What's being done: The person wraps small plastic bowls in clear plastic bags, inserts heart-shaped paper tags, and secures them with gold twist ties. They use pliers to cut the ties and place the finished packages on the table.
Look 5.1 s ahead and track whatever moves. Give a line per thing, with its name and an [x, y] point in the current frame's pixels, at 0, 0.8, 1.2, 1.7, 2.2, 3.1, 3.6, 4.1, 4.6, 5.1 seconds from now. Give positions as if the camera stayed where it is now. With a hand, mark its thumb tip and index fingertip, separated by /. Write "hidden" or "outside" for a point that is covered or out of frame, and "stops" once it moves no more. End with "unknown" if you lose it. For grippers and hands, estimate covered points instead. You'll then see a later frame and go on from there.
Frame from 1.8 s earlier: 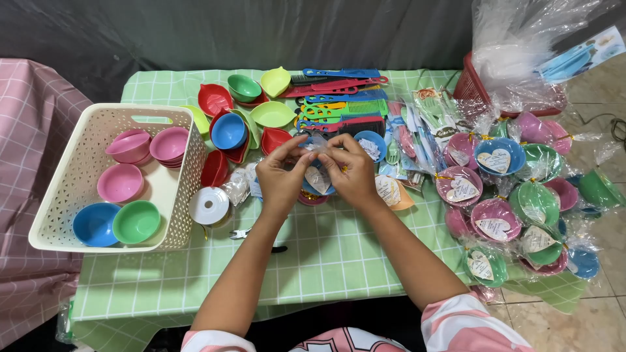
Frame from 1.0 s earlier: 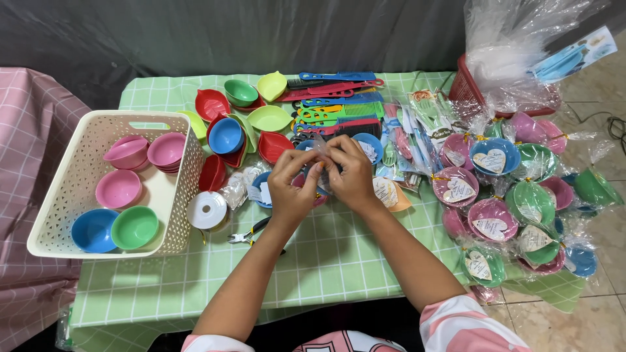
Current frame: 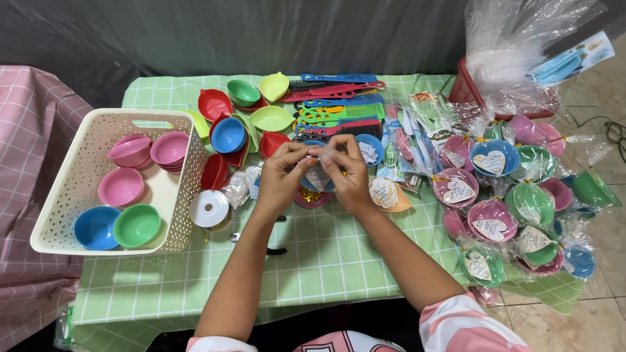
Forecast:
blue bowl in clear bag with heart tag: [318, 176] [320, 187] [328, 190] [321, 183] [315, 176] [318, 183] [324, 189] [323, 190] stops
gold twist tie: [345, 174] [344, 181] [464, 324] outside outside [383, 210] [350, 173] [341, 172] [325, 171] [324, 168]
left hand: [315, 159]/[316, 146] [317, 164]/[316, 155] [325, 169]/[327, 164] [315, 163]/[316, 156] [306, 156]/[305, 149] [313, 165]/[312, 158] [321, 173]/[320, 165] [320, 170]/[319, 163] [318, 169]/[317, 162] [314, 167]/[315, 162]
right hand: [325, 155]/[311, 152] [346, 161]/[335, 124] [441, 314]/[445, 346] [428, 342]/[452, 334] [437, 315]/[436, 297] [350, 151]/[344, 145] [331, 162]/[339, 147] [329, 162]/[328, 151] [327, 171]/[340, 142] [327, 168]/[330, 155]

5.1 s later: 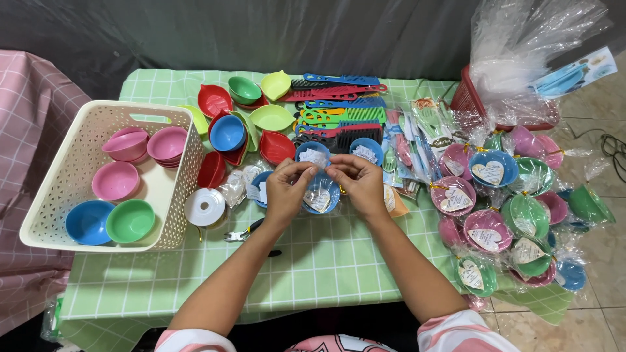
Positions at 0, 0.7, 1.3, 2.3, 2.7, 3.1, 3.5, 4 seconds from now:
left hand: [314, 169]/[315, 164] [324, 182]/[304, 165] [322, 176]/[305, 161] [316, 170]/[314, 166] [316, 169]/[316, 172] [311, 177]/[310, 176] [316, 174]/[318, 179] [323, 180]/[326, 182]
right hand: [327, 170]/[330, 157] [320, 190]/[319, 170] [316, 182]/[324, 175] [321, 176]/[329, 172] [319, 176]/[328, 170] [317, 182]/[323, 174] [317, 178]/[323, 174] [326, 172]/[330, 173]

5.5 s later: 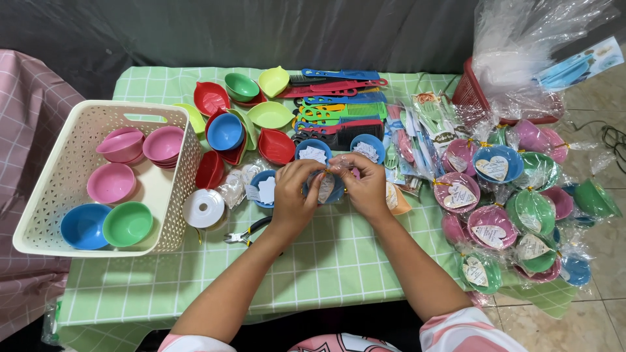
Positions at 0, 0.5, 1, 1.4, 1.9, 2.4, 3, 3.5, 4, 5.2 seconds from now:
blue bowl in clear bag with heart tag: [326, 187] [329, 191] [323, 179] [339, 169] [540, 166] [625, 150] [571, 166] stops
gold twist tie: [328, 168] [326, 172] [307, 159] [323, 150] [464, 139] outside hidden hidden hidden hidden
left hand: [321, 174]/[325, 167] [324, 178]/[326, 173] [302, 163]/[302, 162] [322, 169]/[309, 155] [338, 194]/[335, 172] [337, 193]/[335, 171] [337, 195]/[335, 174] [335, 197]/[334, 172] [337, 200]/[338, 172] [316, 176]/[309, 148]
right hand: [330, 163]/[330, 160] [328, 168]/[327, 162] [300, 206]/[318, 146] [326, 191]/[335, 137] [513, 187]/[568, 140] [604, 157]/outside [603, 142]/[569, 161] outside/[607, 140] [562, 112]/[563, 89] [336, 162]/[330, 165]

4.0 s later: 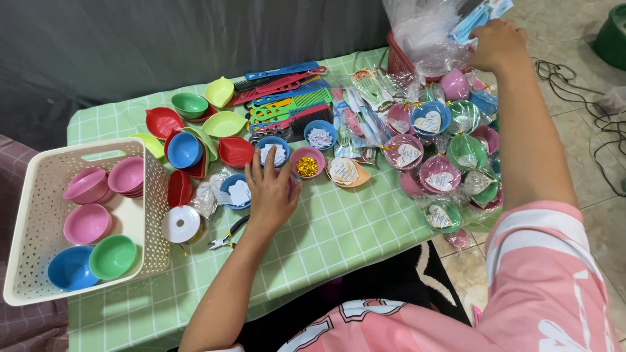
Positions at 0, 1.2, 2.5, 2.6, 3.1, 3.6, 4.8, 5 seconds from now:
green plastic bowl: [112, 257] [112, 257] [112, 257] [112, 257] [124, 257] [218, 170] [264, 146] [271, 144]
clear plastic bag: hidden [286, 164] [307, 152] [305, 155] [303, 171] [302, 181] stops
left hand: [300, 184]/[293, 158] [273, 166]/[259, 143] [162, 218]/[172, 203] [98, 228]/[108, 213] [100, 252]/[104, 242] [194, 182]/[189, 192] [248, 153]/[245, 167] [258, 151]/[252, 154]
right hand: [472, 59]/[470, 39] [285, 149]/[281, 153] [314, 119]/[311, 122] [309, 123]/[306, 126] [293, 138]/[289, 140] [288, 144]/[285, 144] [292, 141]/[291, 135] [293, 141]/[291, 135]

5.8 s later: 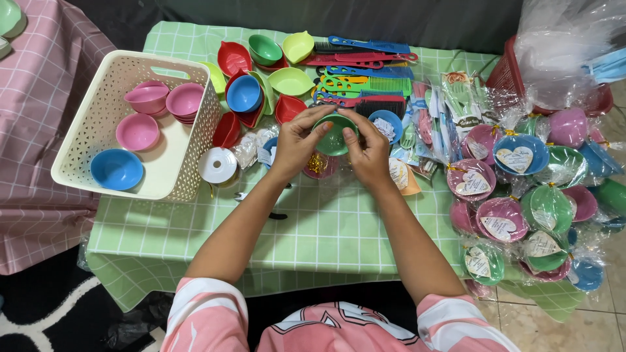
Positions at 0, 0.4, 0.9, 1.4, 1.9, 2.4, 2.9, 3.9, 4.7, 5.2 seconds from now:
green plastic bowl: [334, 135] [343, 128] [345, 139] [339, 141] [338, 148] [334, 165] [329, 173] [327, 162] [329, 132] [327, 128]
clear plastic bag: [337, 164] [342, 165] [342, 174] [339, 173] [342, 174] [336, 173] [330, 172] [346, 139] [355, 112] [353, 109]
left hand: [332, 123]/[334, 106] [327, 120]/[333, 115] [332, 122]/[338, 116] [333, 127]/[337, 114] [329, 129]/[327, 130] [332, 126]/[330, 127] [332, 125]/[329, 126] [345, 141]/[322, 105] [341, 145]/[330, 104] [339, 142]/[327, 100]
right hand: [348, 127]/[341, 110] [358, 121]/[355, 108] [358, 119]/[351, 116] [358, 117]/[353, 124] [359, 117]/[359, 128] [357, 117]/[357, 128] [345, 125]/[340, 136] [342, 132]/[354, 135] [393, 122]/[405, 119] [388, 179]/[393, 162]

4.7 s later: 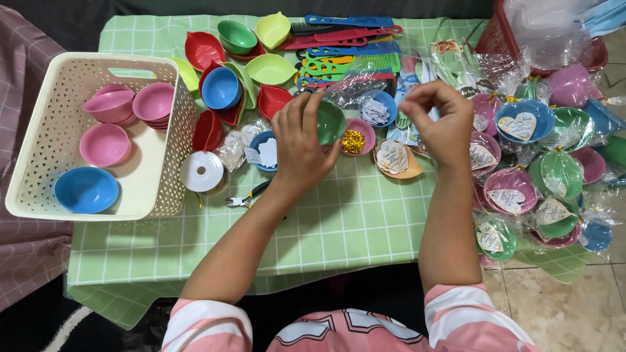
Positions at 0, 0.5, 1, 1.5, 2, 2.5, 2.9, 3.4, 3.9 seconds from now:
green plastic bowl: [327, 122] [324, 120] [323, 118] [325, 119] [340, 127] [339, 129] [336, 126] [336, 130] [336, 132]
clear plastic bag: [350, 96] [346, 93] [347, 93] [350, 92] [366, 101] [361, 105] [359, 103] [357, 105] [356, 111]
heart-shaped paper tag: [392, 156] [392, 156] [391, 152] [423, 82] [394, 87] [372, 103] [368, 102] [354, 109] [351, 112]
left hand: [337, 135]/[322, 90] [335, 132]/[318, 86] [335, 132]/[318, 88] [338, 133]/[321, 88] [350, 145]/[338, 96] [348, 144]/[340, 100] [344, 142]/[337, 97] [347, 145]/[337, 97] [350, 143]/[338, 97]
right hand: [393, 102]/[406, 98] [390, 164]/[392, 146] [395, 153]/[395, 145] [427, 90]/[439, 77] [379, 102]/[392, 97] [381, 99]/[387, 88] [375, 99]/[385, 87] [366, 105]/[370, 98] [362, 105]/[364, 101]

